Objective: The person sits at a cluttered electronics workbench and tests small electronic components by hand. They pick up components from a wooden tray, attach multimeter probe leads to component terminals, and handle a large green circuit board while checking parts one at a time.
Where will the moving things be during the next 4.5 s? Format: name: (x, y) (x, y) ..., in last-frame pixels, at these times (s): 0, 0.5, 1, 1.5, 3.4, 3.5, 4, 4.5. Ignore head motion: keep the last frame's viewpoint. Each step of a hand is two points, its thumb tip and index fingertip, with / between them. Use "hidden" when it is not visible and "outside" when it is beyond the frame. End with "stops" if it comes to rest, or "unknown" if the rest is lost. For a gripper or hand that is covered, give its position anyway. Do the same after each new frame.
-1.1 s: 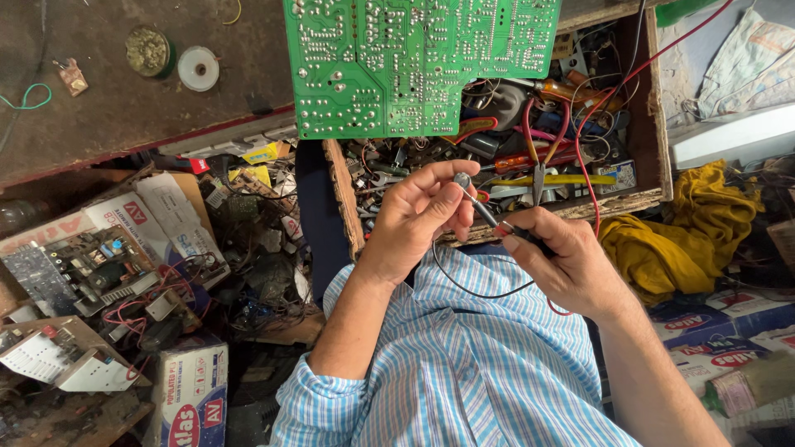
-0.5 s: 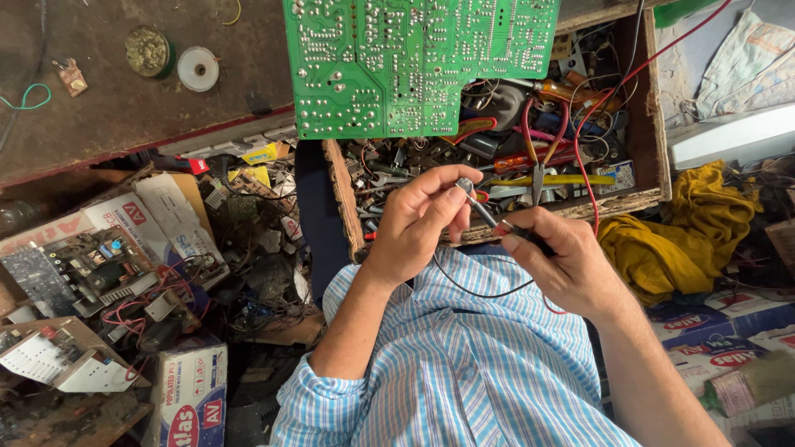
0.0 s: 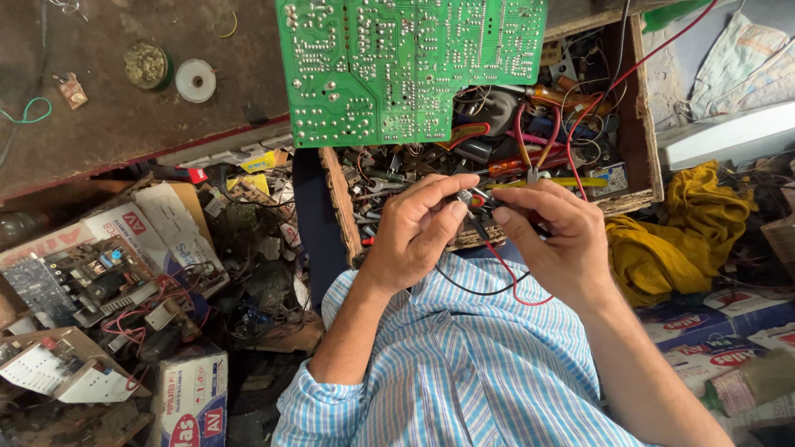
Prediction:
small cylindrical capacitor: (465, 197) (464, 195) (468, 194) (467, 202) (333, 186) (356, 185) hidden hidden
large black cylindrical capacitor: (473, 150) (473, 150) (473, 150) (473, 150) (473, 150) (473, 150) (475, 151) (490, 191)
pair of multimeter probes with red and black leads: (494, 216) (495, 215) (493, 214) (490, 220) hidden hidden (723, 187) (702, 190)
left hand: (458, 204)/(474, 179) (459, 203)/(473, 175) (463, 201)/(478, 177) (464, 208)/(477, 185) (331, 187)/(331, 169) (359, 192)/(353, 169) (464, 164)/(482, 148) (490, 209)/(482, 182)
right hand: (498, 213)/(499, 192) (493, 216)/(489, 198) (494, 217)/(491, 197) (499, 226)/(495, 210) (723, 220)/(711, 201) (707, 216)/(696, 197) (736, 215)/(723, 208) (721, 211)/(710, 205)

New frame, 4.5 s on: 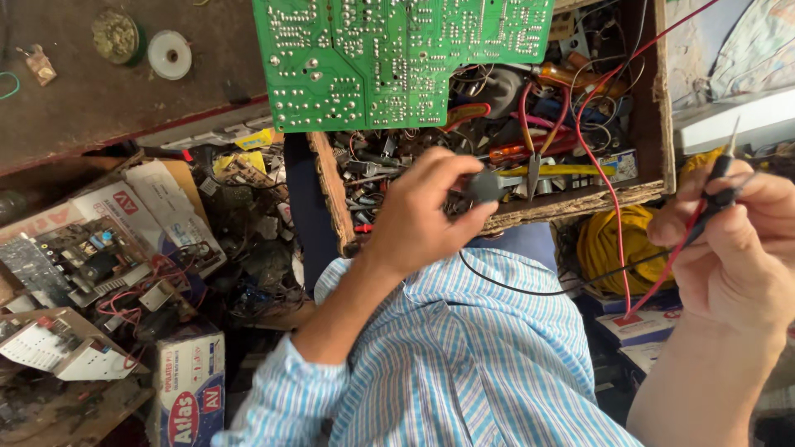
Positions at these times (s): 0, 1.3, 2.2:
large black cylindrical capacitor: (481, 187) (434, 190) (430, 202)
pair of multimeter probes with red and black leads: (712, 192) (499, 200) (478, 218)
left hand: (482, 205)/(473, 176) (454, 225)/(453, 173) (435, 222)/(446, 183)
right hand: (731, 216)/(720, 209) (489, 221)/(493, 201) (457, 233)/(466, 215)

